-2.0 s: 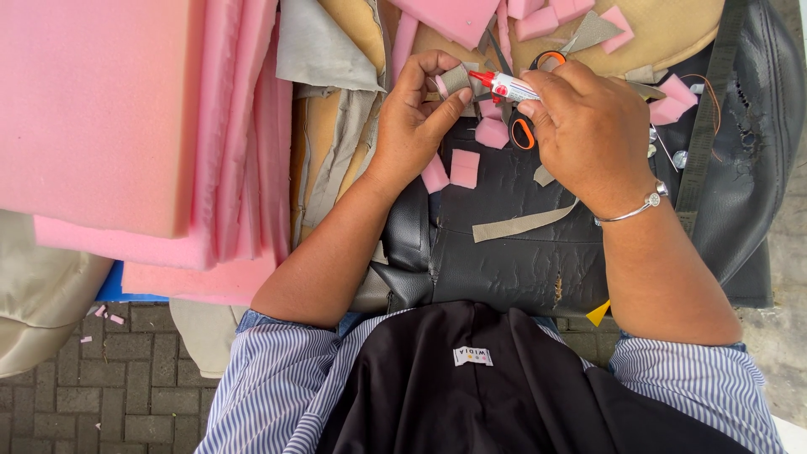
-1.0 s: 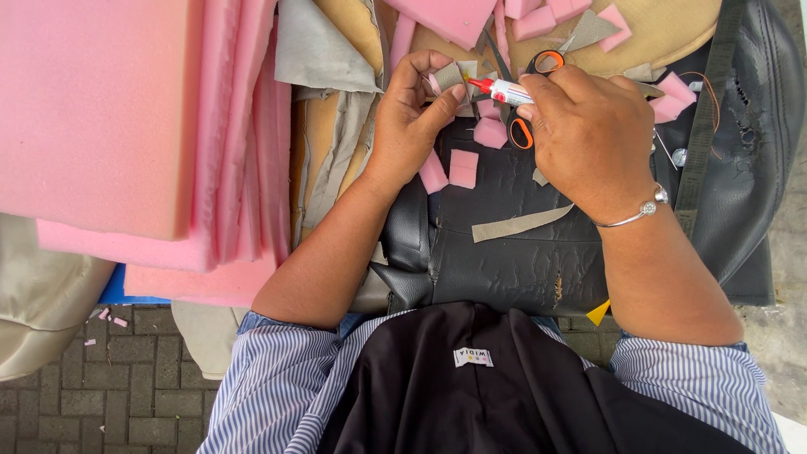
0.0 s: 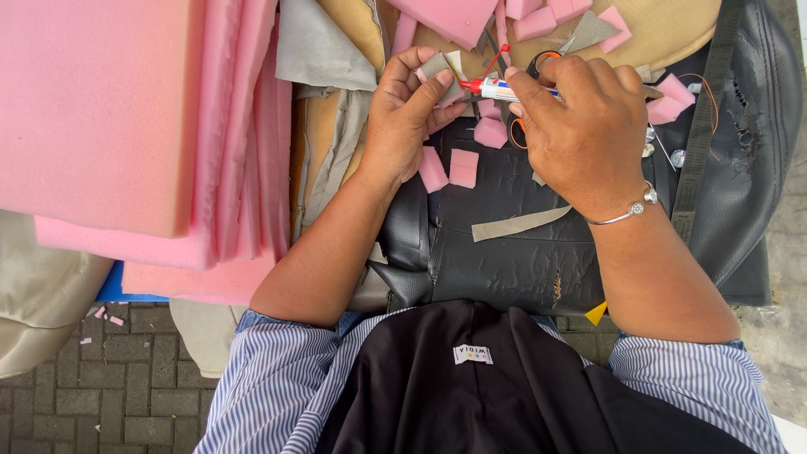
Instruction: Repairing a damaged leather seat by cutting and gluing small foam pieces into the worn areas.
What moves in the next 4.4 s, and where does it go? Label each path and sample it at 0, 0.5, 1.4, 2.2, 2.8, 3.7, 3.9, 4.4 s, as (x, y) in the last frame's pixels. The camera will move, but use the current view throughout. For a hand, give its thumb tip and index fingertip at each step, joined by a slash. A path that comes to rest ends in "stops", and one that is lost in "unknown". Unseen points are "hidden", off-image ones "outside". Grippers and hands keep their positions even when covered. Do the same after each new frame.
white glue tube with red nozzle: (501, 90) (500, 98) (630, 17) (633, 40) stops
pink foam block wrapped in grey leather: (438, 69) (433, 67) (447, 72) (458, 82) (467, 83) (488, 89) stops
left hand: (445, 74)/(437, 59) (440, 70)/(431, 57) (454, 79)/(446, 64) (470, 94)/(461, 69) (472, 102)/(463, 69) (481, 108)/(476, 80) (481, 107)/(476, 81) (472, 99)/(466, 57)
right hand: (521, 93)/(510, 74) (526, 96)/(512, 83) (636, 35)/(638, 25) (481, 114)/(474, 67) (507, 95)/(493, 53) (508, 87)/(510, 71) (507, 89)/(513, 74) (492, 105)/(522, 35)

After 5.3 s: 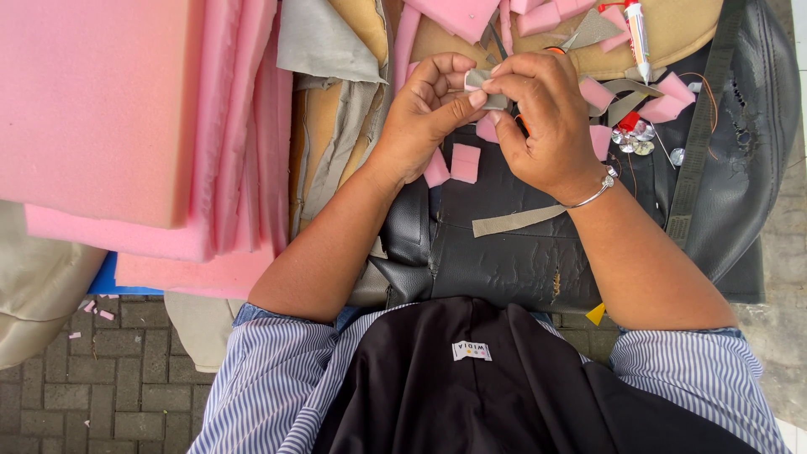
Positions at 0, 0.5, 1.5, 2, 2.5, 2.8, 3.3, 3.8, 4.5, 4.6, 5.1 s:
white glue tube with red nozzle: (638, 38) (591, 56) (507, 88) (504, 83) (508, 84) (508, 84) (511, 84) (527, 71) (641, 33) (668, 42) (633, 21)
pink foam block wrapped in grey leather: (483, 86) (473, 81) (451, 73) (458, 78) (461, 80) (460, 79) (459, 77) (460, 78) (465, 80) stops
left hand: (480, 99)/(471, 71) (482, 97)/(474, 62) (471, 94)/(459, 59) (477, 103)/(468, 65) (478, 101)/(470, 70) (477, 100)/(470, 73) (470, 94)/(469, 65) (470, 96)/(469, 67) stops
right hand: (499, 101)/(491, 84) (574, 37)/(577, 20) (513, 98)/(512, 64) (523, 98)/(515, 65) (526, 90)/(516, 64) (535, 90)/(518, 65) (539, 91)/(519, 67) (544, 89)/(535, 49) (660, 1)/outside outside/(698, 12) (636, 36)/(638, 10)

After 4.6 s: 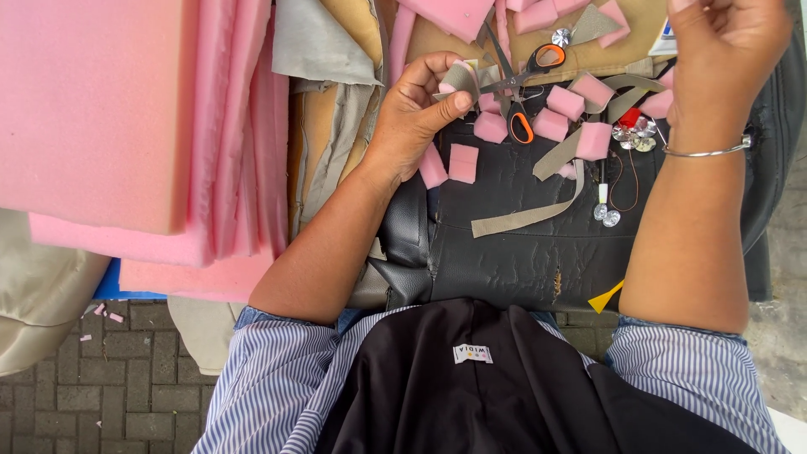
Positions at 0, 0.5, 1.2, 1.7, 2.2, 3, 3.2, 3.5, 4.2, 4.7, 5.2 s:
white glue tube with red nozzle: (664, 35) (630, 14) (644, 41) stops
pink foam block wrapped in grey leather: (459, 79) (462, 83) (464, 88) (476, 89) (475, 84) (481, 89) (480, 93) (486, 87) (480, 95) (506, 80) hidden
left hand: (469, 98)/(460, 69) (473, 104)/(465, 71) (474, 109)/(457, 73) (476, 104)/(469, 55) (471, 100)/(457, 67) (477, 109)/(456, 52) (478, 112)/(458, 54) (481, 123)/(464, 50) (474, 104)/(459, 58) (487, 118)/(459, 46) (444, 95)/(454, 57)
right hand: outside/(695, 4) (635, 29)/(636, 3) (544, 65)/(557, 18) (477, 114)/(488, 68) (509, 83)/(503, 51) (484, 106)/(498, 52) (483, 106)/(494, 54) (488, 101)/(507, 43) (500, 102)/(521, 25) (515, 88)/(529, 28) (585, 43)/(599, 41)

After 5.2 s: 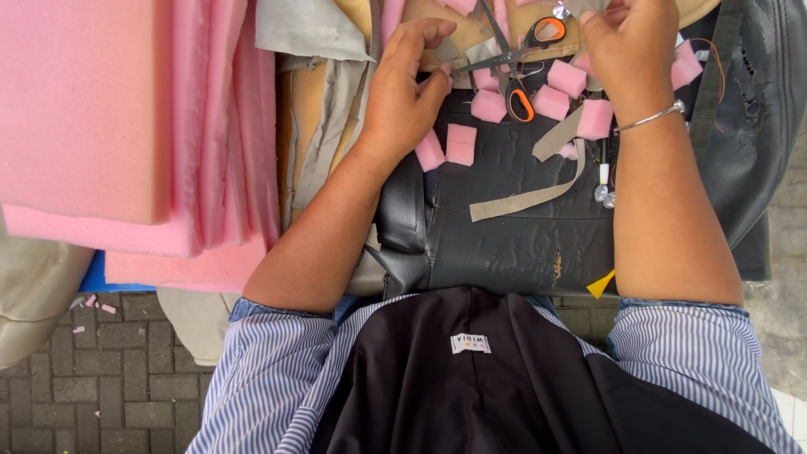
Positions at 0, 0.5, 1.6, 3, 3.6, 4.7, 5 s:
long grey leather strip: (527, 199) (527, 199) (479, 58) hidden (524, 25) (503, 61) (493, 68)
rectangular pink foam block: (460, 144) (460, 144) (460, 144) (460, 144) (460, 144) (490, 46) (481, 53)
left hand: (439, 72)/(450, 30) (438, 91)/(445, 51) (466, 77)/(472, 53) (436, 154)/(443, 98) (432, 95)/(466, 25) (469, 62)/(491, 47) (482, 75)/(495, 55)
right hand: (586, 16)/(601, 14) (532, 120)/(521, 41) (529, 89)/(516, 44) (555, 22)/(548, 31) (541, 30)/(538, 52) (503, 62)/(517, 79) (500, 66)/(516, 84)

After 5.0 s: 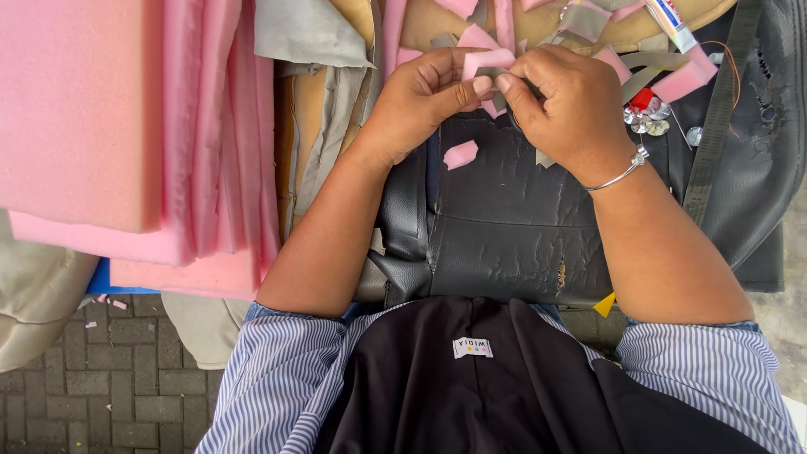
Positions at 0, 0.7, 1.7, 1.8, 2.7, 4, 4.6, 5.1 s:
long grey leather strip: (499, 78) (523, 51) (496, 83) (496, 85) (508, 81) (510, 69) (508, 79) (518, 79)
rectangular pink foam block: (488, 62) (479, 45) stops
small pink foam block: hidden (440, 90) (481, 81) (481, 82) (478, 81) (478, 53) (483, 67) (477, 80)
left hand: (489, 84)/(502, 63) (433, 111)/(427, 80) (484, 98)/(484, 69) (483, 99)/(484, 71) (467, 95)/(481, 67) (467, 64)/(476, 39) (469, 74)/(488, 54) (484, 107)/(488, 68)
right hand: (507, 73)/(524, 91) (527, 46)/(540, 69) (502, 84)/(518, 102) (502, 84)/(517, 101) (511, 83)/(502, 69) (520, 55)/(526, 55) (518, 59)/(527, 61) (503, 78)/(508, 65)

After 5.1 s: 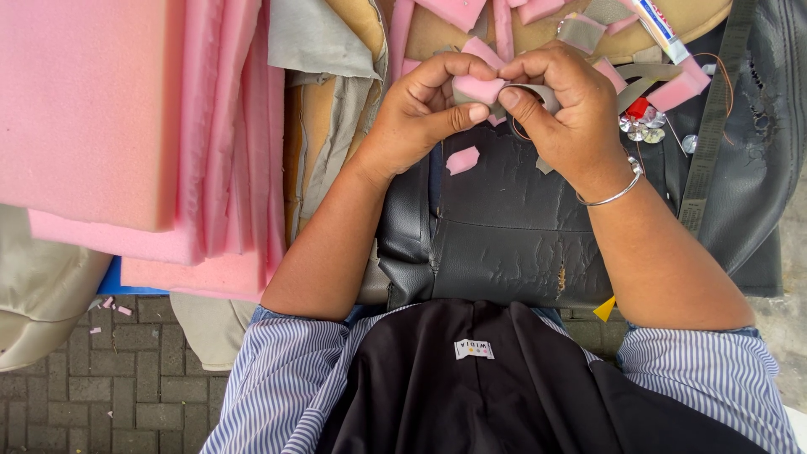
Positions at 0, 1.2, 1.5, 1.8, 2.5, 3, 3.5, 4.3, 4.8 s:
orange and black scissors: (508, 101) (508, 101) (508, 101) (508, 101) (505, 69) (432, 75) (433, 72) (430, 75) (438, 77)
long grey leather strip: (517, 87) (513, 99) (513, 100) (463, 49) (430, 21) (436, 12) (455, 23) (449, 35) (461, 41)
small pink foam block: (478, 88) (472, 98) (468, 94) (426, 60) (398, 39) (394, 40) (411, 45) (418, 52) (428, 58)
left hand: (484, 113)/(488, 77) (495, 130)/(489, 94) (482, 106)/(482, 96) (438, 67)/(439, 61) (406, 42)/(406, 41) (410, 40)/(404, 33) (426, 43)/(429, 36) (437, 54)/(435, 47) (448, 62)/(445, 53)
right hand: (503, 86)/(507, 74) (491, 97)/(504, 98) (492, 97)/(497, 99) (551, 98)/(552, 88) (541, 101)/(511, 75) (477, 129)/(472, 86) (493, 117)/(469, 86) (487, 119)/(478, 90) (488, 118)/(474, 101)

